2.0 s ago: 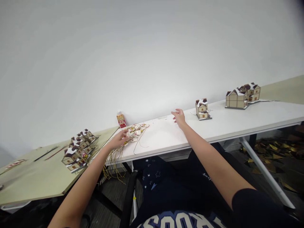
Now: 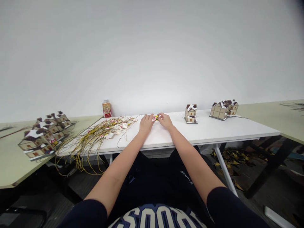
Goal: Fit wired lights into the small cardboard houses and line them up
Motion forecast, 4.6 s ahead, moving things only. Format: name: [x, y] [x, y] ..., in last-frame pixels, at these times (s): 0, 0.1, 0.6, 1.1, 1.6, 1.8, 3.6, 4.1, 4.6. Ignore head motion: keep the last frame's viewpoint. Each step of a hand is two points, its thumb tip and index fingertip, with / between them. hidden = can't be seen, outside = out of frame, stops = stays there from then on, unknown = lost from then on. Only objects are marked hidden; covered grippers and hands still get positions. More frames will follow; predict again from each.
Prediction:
small cardboard house with snowy roof: [191, 114] [191, 114] [191, 114] [191, 114] [191, 114] [191, 114] hidden [178, 112] [156, 119]
small red and yellow wired light: [156, 118] [157, 117] hidden hidden hidden hidden hidden [171, 123] [170, 124]
left hand: [153, 121]/[153, 115] [152, 121]/[153, 114] [148, 120]/[150, 118] [150, 122]/[153, 122] [157, 124]/[159, 125] [158, 125]/[160, 126] [155, 125]/[160, 121] [158, 125]/[159, 119] [158, 125]/[148, 113]
right hand: [159, 118]/[157, 115] [160, 117]/[158, 115] [168, 118]/[168, 118] [163, 116]/[161, 114] [155, 116]/[155, 116] [154, 117]/[155, 118] unknown

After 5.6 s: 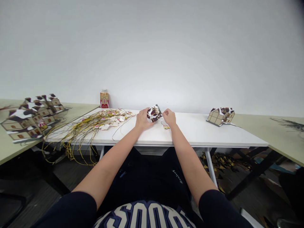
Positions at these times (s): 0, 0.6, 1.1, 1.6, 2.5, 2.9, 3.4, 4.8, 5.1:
small cardboard house with snowy roof: [154, 114] [156, 115] [158, 118] [159, 118] [159, 118] [158, 117] [156, 116] [152, 115] [151, 115]
left hand: [153, 122]/[150, 108] [155, 123]/[154, 110] [156, 126]/[160, 114] [156, 127]/[160, 115] [156, 127]/[156, 111] [156, 125]/[154, 109] [154, 124]/[151, 108] [150, 116]/[145, 110] [148, 117]/[145, 110]

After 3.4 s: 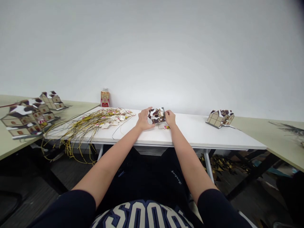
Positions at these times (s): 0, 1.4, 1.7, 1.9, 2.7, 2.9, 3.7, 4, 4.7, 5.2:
small cardboard house with snowy roof: [157, 116] [152, 115] [152, 115] [152, 115] [150, 114] [150, 114] [150, 114] [151, 115] [153, 116] [154, 118]
small red and yellow wired light: [167, 127] [166, 127] [166, 127] [166, 127] [166, 127] [165, 128] [158, 125] [155, 119] stops
left hand: [154, 124]/[152, 108] [150, 116]/[146, 110] [148, 117]/[146, 110] [149, 117]/[147, 109] [162, 131]/[165, 129] [162, 131]/[163, 130] [161, 128]/[158, 127] [156, 121]/[157, 116] [152, 116]/[150, 111] [155, 118]/[155, 113]
right hand: [166, 112]/[165, 114] [160, 115]/[161, 117] [161, 116]/[161, 118] [161, 117]/[160, 117] [164, 114]/[162, 116] [164, 114]/[162, 116] [170, 114]/[169, 113] [172, 116]/[171, 114] [162, 114]/[160, 112] [159, 116]/[157, 117]

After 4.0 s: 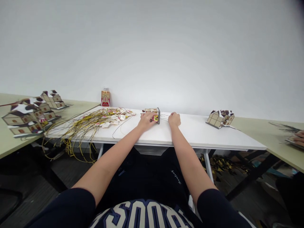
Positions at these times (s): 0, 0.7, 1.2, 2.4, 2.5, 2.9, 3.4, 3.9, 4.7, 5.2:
left hand: [156, 120]/[157, 115] [152, 115]/[151, 110] [155, 118]/[155, 113] [157, 120]/[157, 116] [157, 121]/[158, 116] [157, 122]/[158, 118] [156, 121]/[157, 118] [156, 120]/[158, 118] [156, 120]/[157, 118] [157, 121]/[155, 112]
right hand: [172, 116]/[171, 114] [162, 114]/[160, 112] [159, 116]/[157, 117] [157, 117]/[157, 119] [157, 117]/[157, 119] [158, 118]/[157, 118] [157, 118]/[157, 118] [159, 119]/[158, 119] [155, 121]/[156, 119] [156, 121]/[156, 119]

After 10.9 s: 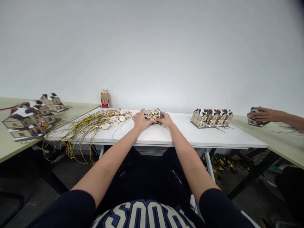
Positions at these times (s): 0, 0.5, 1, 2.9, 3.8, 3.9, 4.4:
small cardboard house with snowy roof: [152, 115] [151, 112] [151, 111] outside outside [0, 121] [4, 124]
small red and yellow wired light: [154, 119] hidden hidden outside outside outside [10, 128]
left hand: [155, 120]/[145, 110] [154, 118]/[144, 108] [153, 119]/[144, 105] outside [4, 125]/[26, 116] [11, 124]/[25, 112] [96, 115]/[92, 109]
right hand: [156, 119]/[157, 116] [156, 115]/[160, 116] [156, 114]/[161, 115] [159, 114]/[163, 112] [160, 113]/[163, 113] stops

